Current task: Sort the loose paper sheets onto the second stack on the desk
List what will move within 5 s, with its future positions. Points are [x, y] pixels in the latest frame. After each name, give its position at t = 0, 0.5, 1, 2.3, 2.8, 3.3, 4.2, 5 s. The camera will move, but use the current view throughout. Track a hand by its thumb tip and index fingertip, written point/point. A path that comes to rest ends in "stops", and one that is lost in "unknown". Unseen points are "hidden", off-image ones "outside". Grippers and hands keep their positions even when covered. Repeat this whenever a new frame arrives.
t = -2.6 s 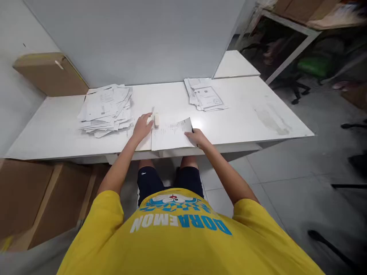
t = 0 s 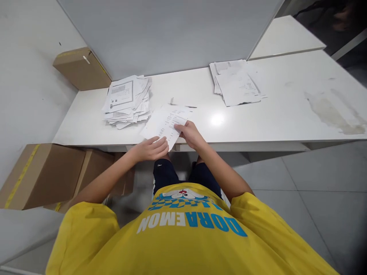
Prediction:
printed sheet with black edge: [167, 125] [195, 128] [202, 132] hidden hidden hidden hidden hidden
certificate sheet with gray border: [120, 95] [122, 96] [180, 133] [203, 142] [200, 131] [202, 131] [198, 128] [199, 125]
left hand: [164, 155]/[169, 154] [129, 108]/[126, 105] [169, 148]/[179, 141] [176, 150]/[185, 156] [175, 113]/[176, 102] [175, 114]/[176, 104] [174, 113]/[178, 109] [176, 115]/[178, 109]
right hand: [173, 124]/[173, 123] [201, 129]/[199, 126] [199, 141]/[197, 136] [215, 138]/[214, 138] [215, 130]/[215, 129] [220, 126]/[220, 126] [214, 125]/[216, 126] [214, 126]/[216, 126]

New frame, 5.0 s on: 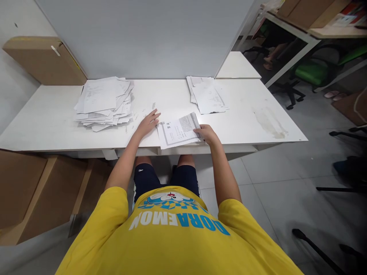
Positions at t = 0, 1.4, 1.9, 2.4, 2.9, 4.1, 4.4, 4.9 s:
certificate sheet with gray border: [180, 130] [214, 112] [214, 101] [214, 100] [213, 100] [206, 90] [210, 92] [210, 94]
left hand: [159, 120]/[161, 115] [155, 117]/[152, 106] [129, 121]/[132, 118] [109, 119]/[101, 111] [109, 119]/[100, 110] [109, 117]/[102, 110] [109, 118]/[102, 110] [106, 121]/[108, 116]
right hand: [193, 131]/[194, 132] [224, 122]/[225, 121] [209, 114]/[215, 116] [215, 107]/[221, 104] [217, 107]/[220, 102] [187, 100]/[198, 92] [196, 101]/[199, 99] [156, 106]/[159, 99]

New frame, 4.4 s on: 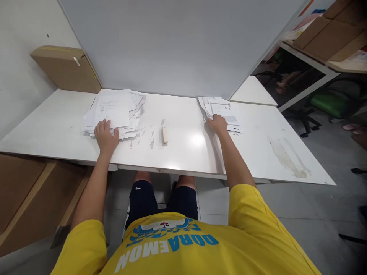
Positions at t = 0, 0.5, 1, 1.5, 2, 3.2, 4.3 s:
white sheet with faint writing: [112, 110] [111, 114] [174, 150] [195, 171] [192, 180] hidden hidden
white sheet with thin outline: hidden hidden [110, 115] [112, 111] [163, 169] [170, 181] [189, 155]
left hand: [117, 129]/[111, 120] [113, 132]/[116, 128] [130, 144]/[132, 133] [119, 127]/[121, 125] [144, 167]/[144, 168] unknown
right hand: [208, 120]/[211, 118] [167, 124]/[170, 117] [187, 145]/[189, 142] [210, 173]/[212, 167] [193, 183]/[189, 173] [189, 179]/[187, 172] [204, 154]/[202, 150]

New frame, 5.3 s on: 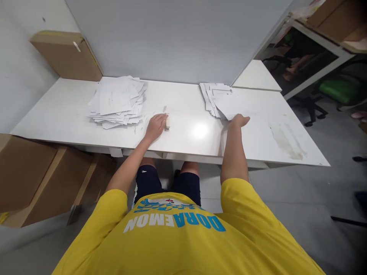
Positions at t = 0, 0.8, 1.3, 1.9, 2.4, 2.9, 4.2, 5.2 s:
lightly printed white sheet: [115, 96] [115, 96] [113, 100] [166, 136] [188, 153] [192, 157] [174, 161] hidden
printed form with black lines: hidden hidden hidden [116, 96] [114, 96] [81, 82] [142, 155] [168, 171]
left hand: [165, 120]/[168, 117] [154, 115]/[157, 115] [121, 119]/[123, 118] [168, 155]/[171, 143] [123, 107]/[123, 108] [61, 89]/[68, 89] [128, 159]/[128, 162] [149, 161]/[149, 157]

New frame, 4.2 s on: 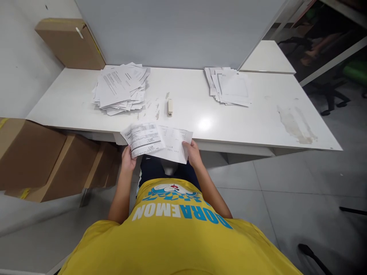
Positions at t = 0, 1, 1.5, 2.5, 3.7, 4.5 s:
printed form with black lines: [144, 139] [168, 151] [170, 160] [187, 124] [189, 123] hidden
left hand: [131, 143]/[131, 146] [151, 144]/[151, 141] [153, 148]/[151, 145] [166, 106]/[167, 103] [171, 109]/[175, 103] [170, 108]/[172, 102]
right hand: [183, 141]/[181, 138] [185, 146]/[182, 140] [184, 155]/[182, 149] [200, 123]/[199, 123] [202, 122]/[199, 121] unknown

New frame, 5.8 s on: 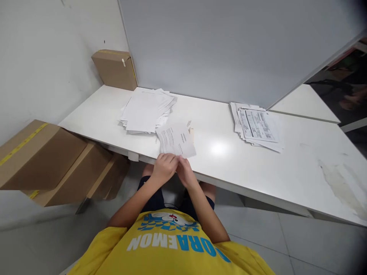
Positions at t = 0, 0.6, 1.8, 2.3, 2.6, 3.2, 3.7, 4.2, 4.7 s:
white sheet with text paragraphs: [175, 140] [184, 159] hidden hidden hidden hidden hidden hidden hidden
white sheet with text lines: [142, 112] [142, 109] [178, 158] [190, 150] [194, 155] [212, 160] stops
left hand: [177, 162]/[181, 160] [144, 126]/[145, 122] [159, 150]/[157, 151] [168, 146]/[161, 133] [167, 144]/[166, 145] [193, 136]/[196, 132] stops
right hand: [177, 156]/[172, 153] [197, 163]/[195, 159] [195, 159]/[193, 151] [206, 160]/[207, 151] [210, 162]/[208, 160] [230, 166]/[227, 162] [229, 167]/[227, 165] [229, 166]/[227, 163] [228, 165]/[227, 161]

